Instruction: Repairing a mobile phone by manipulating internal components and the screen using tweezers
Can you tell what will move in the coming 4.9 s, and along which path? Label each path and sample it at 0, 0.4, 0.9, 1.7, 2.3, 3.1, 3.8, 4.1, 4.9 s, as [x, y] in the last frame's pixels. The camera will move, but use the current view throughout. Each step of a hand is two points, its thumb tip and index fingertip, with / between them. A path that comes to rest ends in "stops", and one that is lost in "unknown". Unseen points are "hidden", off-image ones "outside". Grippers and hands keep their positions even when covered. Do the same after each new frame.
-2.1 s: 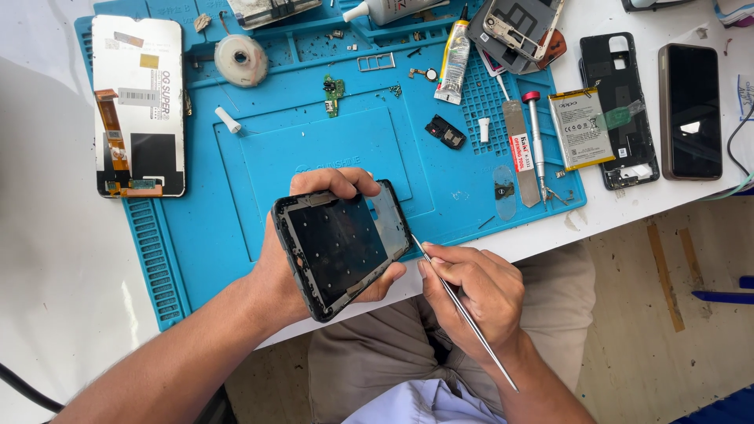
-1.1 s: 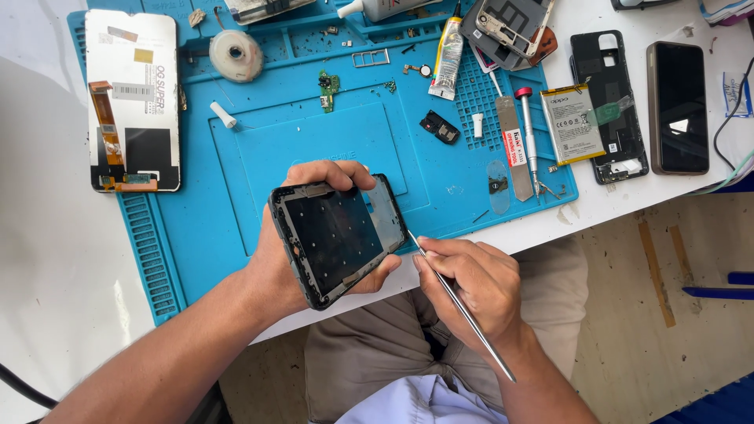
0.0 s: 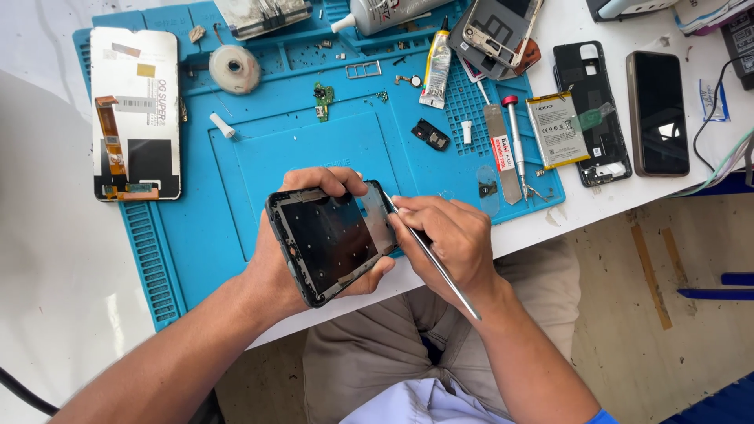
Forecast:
long metal tweezers: [432, 257] [433, 256] [458, 268] [446, 274] [435, 255] [445, 267] [455, 269] [452, 268] [447, 268]
right hand: [392, 216]/[405, 225] [392, 216]/[403, 222] [405, 229]/[419, 233] [402, 230]/[413, 239] [393, 216]/[405, 223] [402, 223]/[414, 232] [408, 226]/[418, 232] [405, 227]/[416, 231] [402, 224]/[413, 230]

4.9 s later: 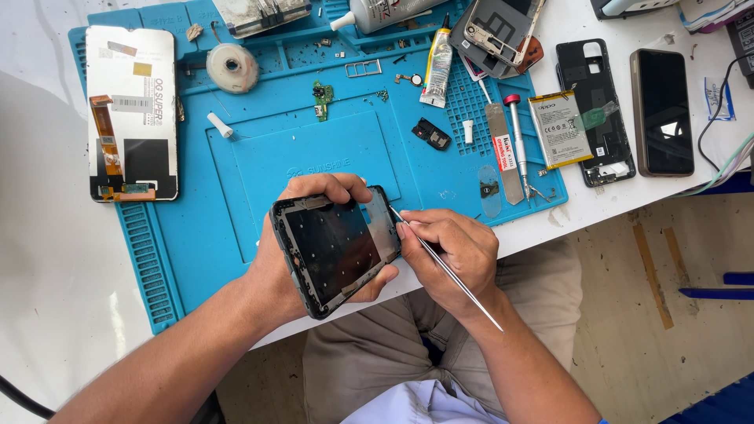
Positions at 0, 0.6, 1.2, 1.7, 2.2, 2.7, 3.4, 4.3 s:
long metal tweezers: [447, 270] [444, 264] [438, 255] [442, 266] [446, 245] [470, 283] [489, 295] [612, 293]
right hand: [401, 225]/[412, 232] [400, 223]/[409, 229] [395, 215]/[404, 222] [400, 220]/[409, 229] [395, 208]/[404, 213] [414, 244]/[425, 255] [428, 259]/[436, 265] [573, 272]/[551, 256]

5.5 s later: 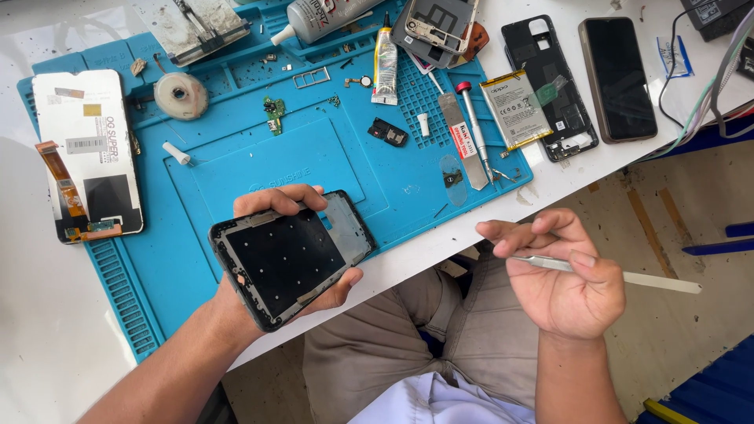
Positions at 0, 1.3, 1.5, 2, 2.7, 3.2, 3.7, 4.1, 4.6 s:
black phone mid-frame: [293, 257] [266, 217] [260, 215] [254, 221] [255, 224] [260, 224] [264, 225] [286, 266] [267, 231]
long metal tweezers: [604, 273] [537, 286] [504, 284] [422, 272] [421, 270] [419, 274] [421, 269] [422, 274] [409, 282]
left hand: [351, 283]/[294, 206] [309, 255]/[274, 166] [304, 235]/[282, 168] [312, 251]/[280, 178] [312, 275]/[273, 173] [311, 279]/[269, 168] [252, 259]/[214, 156] [306, 331]/[230, 212] [260, 250]/[209, 160]
right hand: [578, 266]/[536, 233] [476, 261]/[472, 248] [434, 265]/[438, 255] [370, 251]/[379, 249] stops

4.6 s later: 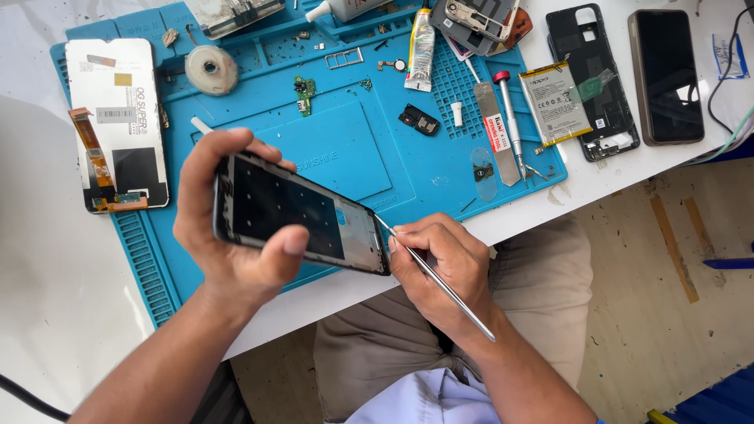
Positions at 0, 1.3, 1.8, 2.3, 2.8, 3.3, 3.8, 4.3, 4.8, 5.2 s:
long metal tweezers: [435, 277] [444, 268] [439, 272] [437, 272] [437, 276] [452, 303] [446, 302] [455, 295] [456, 298] [447, 299]
left hand: [294, 234]/[245, 137] [273, 200]/[237, 116] [281, 214]/[240, 121] [281, 212]/[240, 120] [279, 211]/[244, 119] [283, 206]/[266, 142] [283, 168]/[272, 122] [281, 176]/[270, 121] [286, 190]/[267, 124] [277, 167]/[275, 113]
right hand: [395, 240]/[402, 242] [397, 237]/[403, 237] [395, 236]/[402, 236] [395, 237]/[400, 236] [394, 237]/[401, 239] [405, 260]/[411, 266] [399, 258]/[406, 264] [408, 259]/[415, 265] [404, 259]/[411, 264] [399, 259]/[406, 264]

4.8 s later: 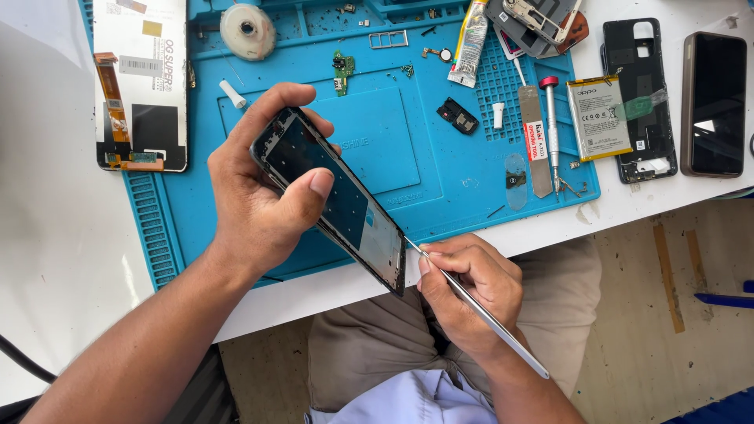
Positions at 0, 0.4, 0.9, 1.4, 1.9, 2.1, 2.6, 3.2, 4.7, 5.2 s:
long metal tweezers: [477, 307] [467, 306] [472, 301] [473, 307] [469, 307] [463, 305] [455, 302] [478, 302] [457, 292] [473, 299]
left hand: [327, 173]/[311, 98] [312, 146]/[316, 87] [313, 149]/[314, 87] [315, 151]/[312, 89] [317, 149]/[315, 90] [316, 151]/[317, 89] [314, 147]/[318, 88] [303, 158]/[314, 87] [281, 149]/[278, 102] [282, 147]/[274, 100]
right hand: [426, 259]/[433, 266] [420, 259]/[428, 265] [425, 256]/[432, 261] [424, 260]/[433, 264] [421, 259]/[430, 264] [417, 261]/[425, 265] [411, 259]/[420, 261] [423, 260]/[432, 253] [411, 247]/[418, 251] [420, 256]/[428, 258]

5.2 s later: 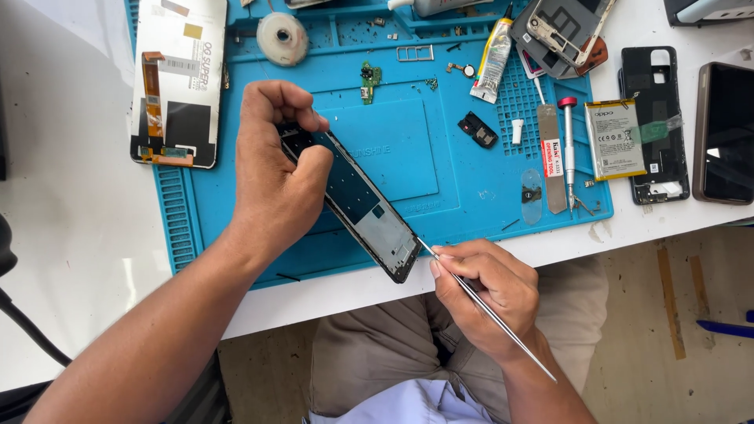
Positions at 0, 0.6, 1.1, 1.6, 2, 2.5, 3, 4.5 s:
black phone mid-frame: [351, 199] [351, 199] [354, 197] [349, 196] [349, 195] [346, 203] [339, 221] [355, 241]
long metal tweezers: [487, 309] [476, 296] [486, 307] [482, 302] [485, 301] [547, 311] [493, 318] [518, 328]
left hand: [311, 150]/[308, 105] [311, 151]/[310, 104] [309, 152]/[307, 105] [304, 154]/[304, 102] [306, 155]/[303, 104] [307, 162]/[303, 120] [277, 182]/[260, 150] [304, 186]/[310, 140]
right hand: [435, 264]/[443, 266] [426, 252]/[432, 253] [434, 258]/[442, 265] [437, 258]/[451, 268] [436, 256]/[448, 265] [485, 263]/[484, 261] [422, 266]/[419, 254] [472, 310]/[472, 283]

